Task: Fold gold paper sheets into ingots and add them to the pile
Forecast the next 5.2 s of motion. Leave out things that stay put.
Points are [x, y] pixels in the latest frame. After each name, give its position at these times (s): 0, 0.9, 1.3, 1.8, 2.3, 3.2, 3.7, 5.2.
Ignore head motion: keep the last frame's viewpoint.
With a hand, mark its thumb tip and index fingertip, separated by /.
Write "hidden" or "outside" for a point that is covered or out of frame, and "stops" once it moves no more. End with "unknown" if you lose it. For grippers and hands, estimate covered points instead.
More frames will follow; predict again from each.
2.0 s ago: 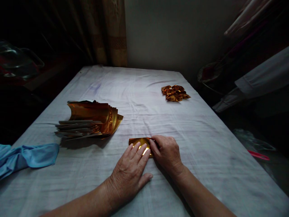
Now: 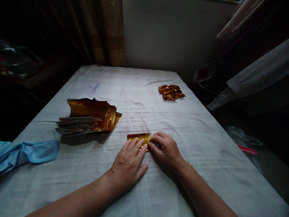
left hand: [148, 164]/[147, 146] [129, 167]/[135, 154] [129, 166]/[135, 154] [128, 167]/[134, 155] [127, 165]/[134, 154] [145, 175]/[146, 156] [137, 157]/[137, 149] [131, 151]/[134, 138]
right hand: [150, 142]/[149, 143] [150, 147]/[149, 146] [138, 149]/[148, 144] [149, 149]/[151, 148] [138, 159]/[135, 142] [143, 167]/[140, 145] [143, 166]/[139, 145] [144, 156]/[142, 139]

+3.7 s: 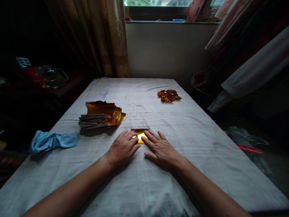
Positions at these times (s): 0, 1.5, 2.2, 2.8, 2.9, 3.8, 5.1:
left hand: [138, 145]/[138, 141] [134, 143]/[136, 133] [137, 146]/[140, 142] [136, 143]/[137, 145] [136, 144]/[137, 144] [135, 140]/[131, 144] [144, 156]/[144, 144]
right hand: [143, 154]/[140, 138] [145, 147]/[143, 134] [143, 152]/[138, 147] [148, 144]/[146, 143] [148, 144]/[145, 142] [148, 139]/[149, 142] [148, 137]/[151, 141]

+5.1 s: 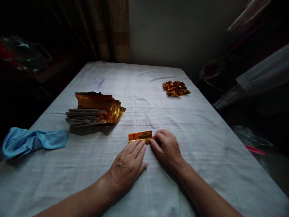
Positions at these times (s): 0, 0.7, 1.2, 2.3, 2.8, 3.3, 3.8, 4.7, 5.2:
left hand: [146, 161]/[147, 147] [148, 164]/[147, 147] [147, 163]/[146, 147] [146, 163]/[146, 146] [139, 162]/[139, 147] [131, 162]/[134, 147] [130, 161]/[133, 147] [135, 161]/[136, 148] [134, 145]/[135, 143]
right hand: [152, 138]/[154, 143] [152, 139]/[154, 143] [151, 139]/[152, 139] [156, 143]/[152, 136] [145, 153]/[145, 139] [140, 156]/[139, 139] [147, 155]/[146, 140] [149, 155]/[148, 142] [154, 135]/[150, 135]

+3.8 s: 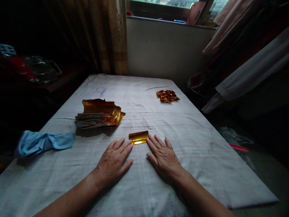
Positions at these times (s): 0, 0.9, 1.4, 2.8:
left hand: [131, 158]/[133, 145] [135, 157]/[136, 146] [134, 143]/[134, 142] [130, 136]/[128, 139]
right hand: [146, 152]/[144, 140] [147, 152]/[146, 141] [151, 134]/[148, 134] [149, 136]/[149, 138]

